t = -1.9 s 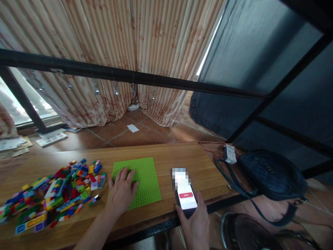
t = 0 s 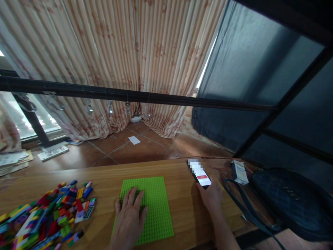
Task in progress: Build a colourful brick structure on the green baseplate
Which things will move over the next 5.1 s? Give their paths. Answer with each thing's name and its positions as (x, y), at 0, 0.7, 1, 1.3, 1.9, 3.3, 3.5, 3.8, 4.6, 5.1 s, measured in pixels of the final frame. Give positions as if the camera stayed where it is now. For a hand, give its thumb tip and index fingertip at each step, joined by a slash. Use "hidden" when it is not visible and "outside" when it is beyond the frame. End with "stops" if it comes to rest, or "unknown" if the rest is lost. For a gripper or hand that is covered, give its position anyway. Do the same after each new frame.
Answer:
flat grey brick: (90, 208) (90, 208) (90, 208) (90, 208) (90, 208) (90, 208) (90, 208) (90, 208) (90, 211) (110, 199)
long light blue brick: hidden hidden hidden hidden hidden (165, 190) (165, 190) (146, 190) hidden hidden
long white brick: hidden hidden hidden hidden hidden (68, 207) (65, 211) (61, 214) hidden hidden
right hand: (199, 183)/(212, 178) (196, 182)/(206, 175) (155, 210)/(150, 200) (151, 207)/(148, 202) (145, 206)/(147, 202) (165, 191)/(167, 194) (164, 191)/(166, 195) (144, 190)/(146, 192) (89, 217)/(91, 209) (113, 206)/(112, 199)

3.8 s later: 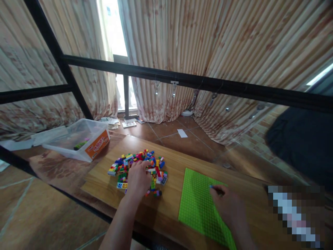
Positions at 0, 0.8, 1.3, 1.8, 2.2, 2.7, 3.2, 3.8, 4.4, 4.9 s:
flat grey brick: (164, 178) (167, 178) (187, 179) (214, 187) (207, 186) (199, 187) stops
long light blue brick: (212, 187) hidden hidden (170, 184) stops
left hand: (144, 172)/(151, 165) (152, 164)/(155, 161) (193, 180)/(193, 180) (206, 182)/(205, 180) (193, 189)/(196, 173) (192, 193)/(193, 175) (193, 193)/(197, 181) (193, 193)/(200, 184) stops
right hand: (211, 188)/(210, 189) (166, 182)/(167, 177) (191, 186)/(189, 180) (217, 189)/(213, 186) (211, 189)/(207, 185) (203, 189)/(200, 185) (203, 189)/(199, 184) (202, 189)/(198, 185) (202, 188)/(198, 185) (202, 188)/(200, 183)

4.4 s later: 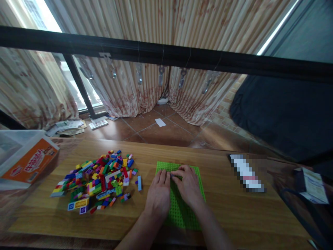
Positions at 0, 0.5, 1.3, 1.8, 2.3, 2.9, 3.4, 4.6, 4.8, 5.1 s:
dark blue brick: hidden hidden hidden hidden hidden hidden hidden (190, 178) (182, 180) (170, 201)
left hand: (165, 188)/(171, 174) (164, 186)/(171, 173) (162, 182)/(167, 172) (167, 191)/(169, 184) (166, 186)/(169, 183) (141, 169)/(145, 162) (131, 164)/(131, 158) (154, 174)/(157, 171) (102, 189)/(109, 177) (64, 224)/(86, 204)
right hand: (174, 176)/(171, 174) (174, 176)/(172, 172) (174, 176)/(173, 178) (173, 178)/(174, 179) (174, 180)/(174, 177) (177, 178)/(176, 177) (185, 176)/(181, 174) (190, 175)/(188, 174) (183, 178)/(180, 174) (165, 189)/(163, 194)

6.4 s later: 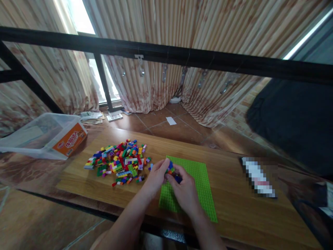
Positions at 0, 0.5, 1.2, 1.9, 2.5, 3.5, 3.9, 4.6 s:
dark blue brick: (178, 178) (167, 182) (171, 172) (172, 172) (163, 176) (156, 187) (180, 180) (192, 181)
small lilac brick: hidden hidden hidden hidden hidden hidden (173, 171) (187, 172)
small blue brick cluster: (171, 166) (155, 160) (164, 166) (162, 168) (155, 168) stops
yellow brick: hidden hidden hidden (157, 169) (147, 163) stops
left hand: (171, 160)/(170, 169) (155, 155)/(156, 161) (164, 163)/(165, 166) (156, 159)/(159, 162) (148, 157)/(149, 155) (144, 153)/(146, 150) (173, 168)/(174, 161) (187, 169)/(187, 169)
right hand: (168, 175)/(168, 165) (161, 179)/(159, 169) (161, 168)/(159, 163) (165, 166)/(163, 163) (158, 172)/(156, 165) (150, 183)/(144, 178) (170, 174)/(170, 167) (185, 174)/(181, 171)

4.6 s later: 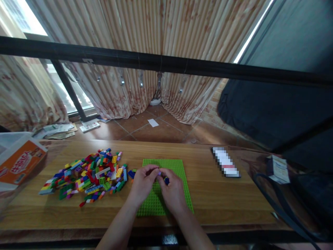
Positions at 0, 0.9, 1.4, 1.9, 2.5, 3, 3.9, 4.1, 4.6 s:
dark blue brick: (166, 181) (170, 173) (169, 174) (170, 173) (171, 174) (170, 170) (163, 172) (164, 171) (167, 171)
left hand: (160, 170)/(161, 170) (153, 171)/(157, 164) (154, 173)/(162, 169) (155, 176)/(165, 172) (155, 178)/(165, 173) (159, 170)/(164, 165) (162, 169)/(167, 169) (164, 171)/(166, 168) (151, 170)/(156, 165)
right hand: (159, 176)/(155, 173) (165, 171)/(163, 169) (164, 172)/(161, 170) (164, 172)/(161, 170) (165, 170)/(164, 167) (175, 166)/(171, 159) (164, 175)/(162, 167) (166, 172)/(164, 169) (171, 172)/(169, 170)

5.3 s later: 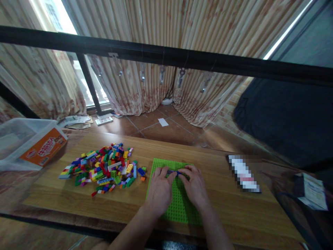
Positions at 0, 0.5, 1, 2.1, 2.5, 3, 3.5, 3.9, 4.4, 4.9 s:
dark blue brick: (180, 173) (180, 173) (180, 173) hidden hidden (172, 174) (172, 174) (172, 174) hidden hidden
small green brick: hidden hidden hidden hidden hidden (129, 184) (127, 184) (139, 177) (164, 171) (172, 180)
left hand: (168, 183)/(177, 173) (170, 184)/(176, 174) (168, 184)/(176, 175) (140, 156)/(138, 151) (140, 157)/(139, 152) (115, 156)/(115, 151) (114, 155)/(117, 153) (142, 171)/(143, 179) (148, 172)/(148, 178) (135, 178)/(142, 179)
right hand: (181, 174)/(177, 172) (181, 174)/(177, 172) (180, 174)/(178, 172) (159, 187)/(167, 171) (158, 188)/(166, 171) (145, 188)/(142, 181) (127, 189)/(129, 180) (138, 181)/(140, 171) (161, 177)/(165, 166) (170, 183)/(169, 173)

